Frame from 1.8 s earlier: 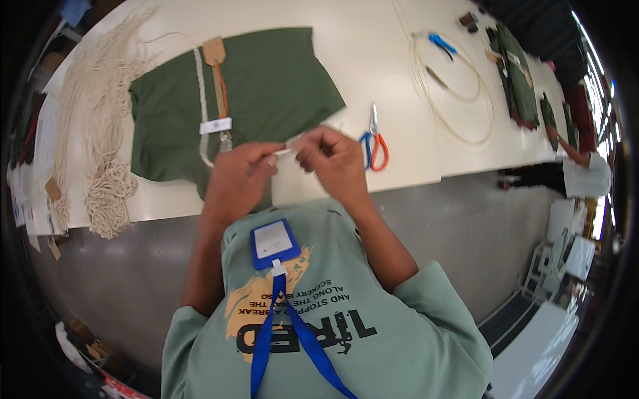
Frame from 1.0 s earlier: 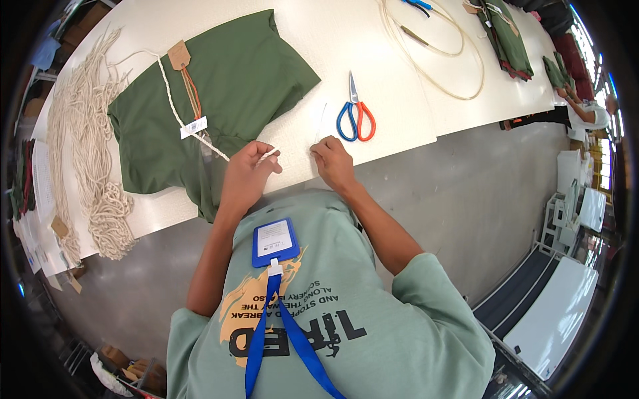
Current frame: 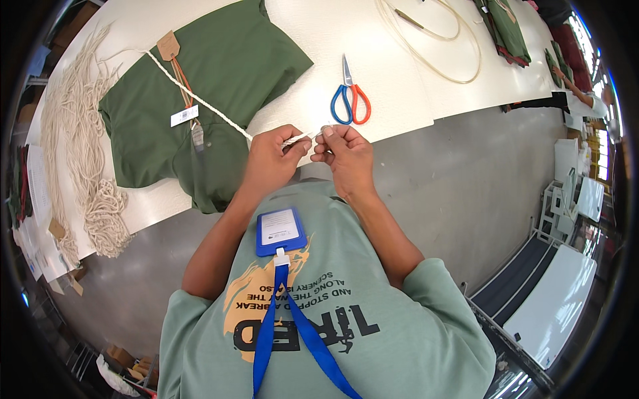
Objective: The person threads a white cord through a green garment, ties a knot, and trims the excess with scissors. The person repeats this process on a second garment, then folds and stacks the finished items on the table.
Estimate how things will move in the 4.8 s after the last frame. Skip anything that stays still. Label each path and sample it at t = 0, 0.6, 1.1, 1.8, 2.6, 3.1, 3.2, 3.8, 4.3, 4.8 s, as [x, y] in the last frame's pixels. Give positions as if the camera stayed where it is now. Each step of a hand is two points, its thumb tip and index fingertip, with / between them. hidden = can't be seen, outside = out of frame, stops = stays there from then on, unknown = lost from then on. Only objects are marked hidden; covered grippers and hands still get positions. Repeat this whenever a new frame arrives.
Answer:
white braided cord: [200, 101] [199, 96] [202, 98] [186, 100] [184, 101] [188, 102] [188, 102] [186, 104] stops
thin metal threading needle: [315, 136] [316, 129] [321, 150] [353, 101] [305, 92] [304, 93] [302, 94] [303, 100] [295, 107] [294, 108]
left hand: [307, 143]/[303, 143] [309, 138]/[309, 138] [312, 156]/[311, 152] [269, 133]/[283, 119] [269, 136]/[272, 123] [255, 134]/[267, 126] [255, 138]/[269, 127] [261, 150]/[269, 134] [260, 158]/[268, 142] [262, 160]/[266, 145]
right hand: [328, 128]/[324, 131] [386, 171]/[390, 180] [329, 151]/[330, 150] [323, 133]/[322, 133] [298, 102]/[296, 107] [290, 104]/[285, 102] [290, 103]/[283, 101] [295, 104]/[286, 108] [290, 109]/[282, 115] [288, 111]/[283, 118]

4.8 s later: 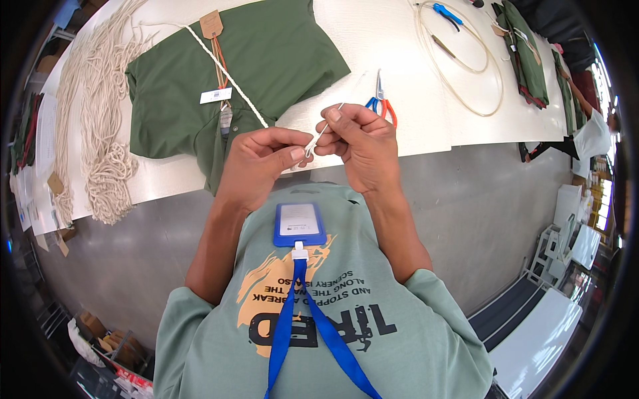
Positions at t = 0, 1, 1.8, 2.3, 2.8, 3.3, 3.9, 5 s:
green hooded garment: [230, 82] [230, 82] [230, 82] [228, 95] [242, 97] [241, 94] [239, 94] [222, 85]
white braided cord: [232, 82] [241, 77] [222, 78] outside [254, 45] [253, 44] [244, 40] [251, 32]
thin metal threading needle: [339, 108] [339, 101] [308, 77] hidden [263, 102] [265, 105] [246, 122] hidden
left hand: [298, 150]/[304, 138] [301, 149]/[301, 130] [285, 134]/[294, 134] [239, 148]/[229, 137] [252, 127]/[251, 128] [248, 131]/[248, 130] [247, 130]/[247, 128] [243, 178]/[243, 177]
right hand: [334, 109]/[327, 114] [334, 101]/[329, 103] [296, 130]/[288, 123] outside [297, 87]/[293, 92] [289, 79]/[286, 84] [251, 115]/[247, 111] [255, 123]/[248, 121]

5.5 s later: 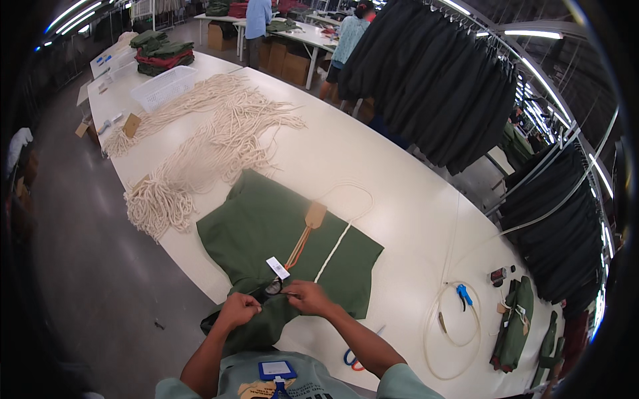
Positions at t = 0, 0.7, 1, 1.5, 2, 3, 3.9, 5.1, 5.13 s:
green hooded garment: [285, 254] [284, 256] [284, 255] [282, 252] [285, 259] [303, 259] [306, 263] [294, 263] [294, 264]
left hand: [258, 309]/[258, 308] [256, 311]/[254, 308] [261, 307]/[260, 303] [254, 311]/[254, 307] [239, 317]/[240, 314] [254, 313]/[253, 311] [227, 306]/[231, 302] [239, 308]/[244, 306] [245, 309]/[250, 306]
right hand: [291, 297]/[285, 291] [271, 299]/[267, 296] [282, 296]/[279, 292] [291, 300]/[280, 294] [285, 291]/[280, 282] [261, 317]/[260, 308] [284, 305]/[278, 299] [293, 301]/[290, 294] [290, 306]/[287, 299]

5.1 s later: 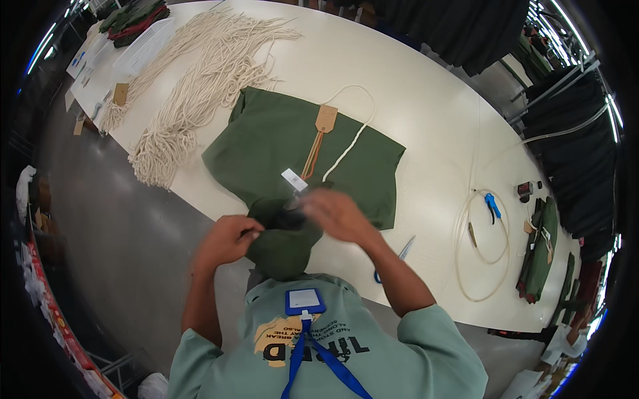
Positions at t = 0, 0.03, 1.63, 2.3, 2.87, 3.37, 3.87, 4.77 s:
green hooded garment: [305, 170] [304, 170] [299, 167] [297, 162] [306, 164] [320, 167] [314, 164] [316, 170]
white braided cord: [347, 150] [347, 150] [342, 156] [341, 151] [348, 152] [351, 155] [362, 141] [352, 155]
left hand: [255, 234]/[260, 230] [261, 233]/[266, 229] [292, 220]/[301, 224] [273, 207]/[281, 207] [275, 211]/[272, 209] [271, 205]/[254, 202] [235, 216]/[228, 208] [314, 222]/[316, 218]
right hand: [311, 215]/[307, 208] [308, 222]/[304, 214] [310, 258]/[317, 262] [305, 243]/[316, 253] [295, 198]/[302, 207] [281, 189]/[290, 199] [317, 165]/[320, 175] [341, 244]/[348, 243]

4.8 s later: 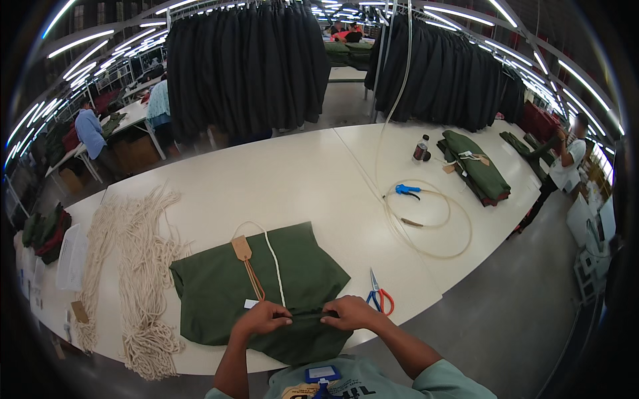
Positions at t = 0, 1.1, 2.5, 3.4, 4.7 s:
green hooded garment: [262, 289] [246, 289] [259, 286] [264, 287] [257, 287]
left hand: [291, 322]/[291, 319] [276, 333]/[280, 329] [260, 326]/[268, 322] [259, 310]/[259, 309] [239, 291]/[240, 293]
right hand: [321, 320]/[326, 315] [282, 336]/[288, 331] [280, 333]/[284, 330] [267, 321]/[270, 321] [275, 336]/[284, 339]

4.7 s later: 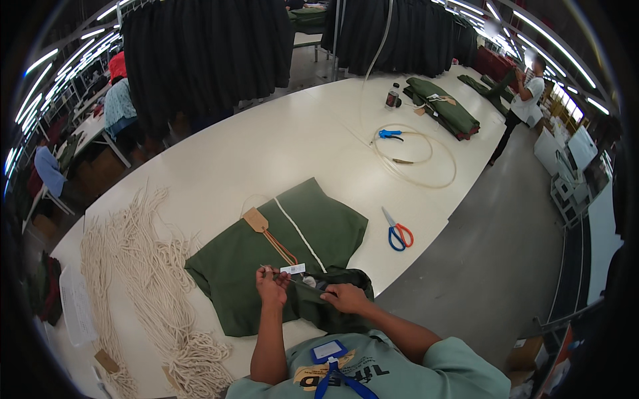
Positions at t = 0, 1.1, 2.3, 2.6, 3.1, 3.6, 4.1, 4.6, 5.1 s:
green hooded garment: [285, 254] [278, 267] [277, 273] [279, 273] [280, 275] [282, 272] [281, 270] [283, 267] [301, 270]
white braided cord: [300, 231] [296, 237] [294, 238] [295, 240] [301, 240] [302, 240] [299, 238] [291, 246] [297, 248]
thin metal threading needle: [283, 276] [279, 267] [266, 273] [264, 265] [246, 257] [248, 230] [248, 234] [249, 238] [266, 247]
left hand: [267, 266]/[269, 268] [305, 285]/[309, 275] [304, 283]/[304, 279] [294, 270]/[294, 273] [270, 256]/[271, 259] [260, 240]/[260, 242] [260, 234]/[262, 231] [237, 232]/[229, 235] [334, 316]/[331, 315]
right hand: [321, 297]/[329, 298] [314, 281]/[315, 283] [313, 281]/[314, 273] [330, 287]/[346, 292] [362, 295]/[374, 291] [362, 303]/[366, 297] [351, 309]/[359, 307] [351, 305]/[358, 301] [334, 309]/[341, 299]

